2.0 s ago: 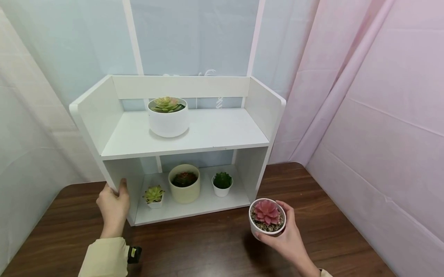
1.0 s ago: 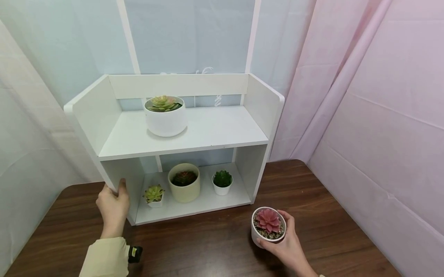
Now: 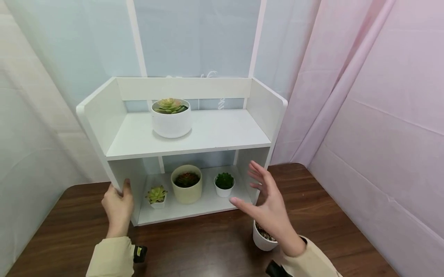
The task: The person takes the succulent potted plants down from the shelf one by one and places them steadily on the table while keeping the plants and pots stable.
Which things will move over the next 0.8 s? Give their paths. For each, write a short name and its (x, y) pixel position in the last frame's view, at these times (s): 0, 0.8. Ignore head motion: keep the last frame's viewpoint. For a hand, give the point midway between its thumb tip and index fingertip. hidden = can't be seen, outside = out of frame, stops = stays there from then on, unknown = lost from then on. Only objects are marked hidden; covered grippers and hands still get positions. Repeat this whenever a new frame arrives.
right hand: (246, 182) (183, 122)

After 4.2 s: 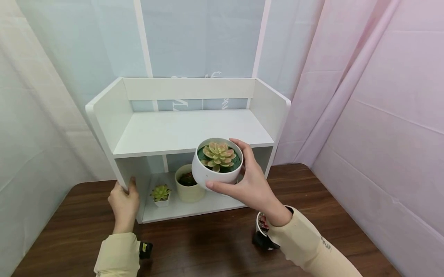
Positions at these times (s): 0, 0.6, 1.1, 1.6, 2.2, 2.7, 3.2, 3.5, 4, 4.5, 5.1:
pale green succulent in wide white pot: (217, 163) (214, 192) (210, 211) (210, 222) (208, 231) stops
right hand: (223, 162) (218, 192) (214, 211) (213, 223) (211, 233) (211, 233) (223, 224) (229, 193) (226, 176) (228, 178) (230, 179)

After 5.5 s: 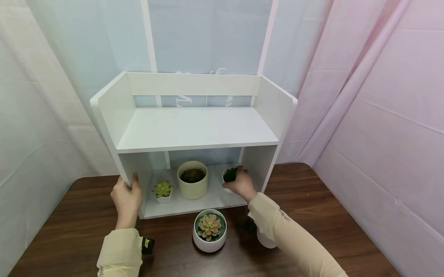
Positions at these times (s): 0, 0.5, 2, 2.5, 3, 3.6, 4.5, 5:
dark green succulent in small round white pot: (230, 178) (235, 183) (315, 211) (317, 222) (313, 227) stops
right hand: (233, 177) (235, 181) (318, 208) (323, 219) (319, 224) (299, 201) (209, 181) (199, 177)

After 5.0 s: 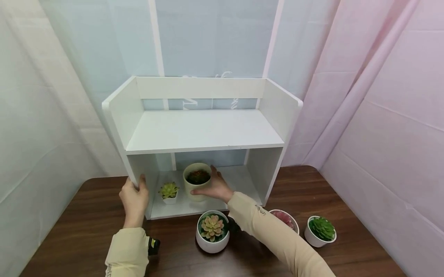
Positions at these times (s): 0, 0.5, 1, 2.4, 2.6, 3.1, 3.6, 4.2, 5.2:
orange-red succulent in cream cylindrical pot: (198, 182) (197, 181) (200, 184) (229, 193) (235, 197) (244, 210) (248, 229) (246, 249) (246, 251)
right hand: (205, 178) (204, 176) (205, 180) (235, 191) (241, 196) (250, 209) (255, 230) (252, 249) (255, 250)

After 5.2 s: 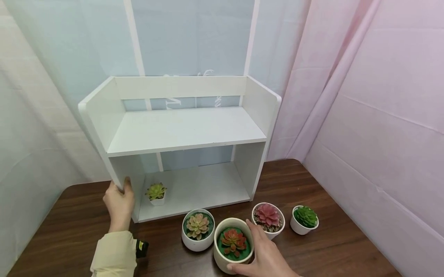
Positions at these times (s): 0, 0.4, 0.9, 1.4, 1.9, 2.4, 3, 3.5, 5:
yellow-green succulent in tiny angular white pot: (157, 194) (157, 194) (157, 194) (157, 194) (157, 194) (155, 194) (156, 194) (158, 205) (160, 247)
right hand: (241, 243) (229, 232) (167, 222) (162, 211) (160, 202) (159, 197) (159, 196) (158, 206) (161, 249)

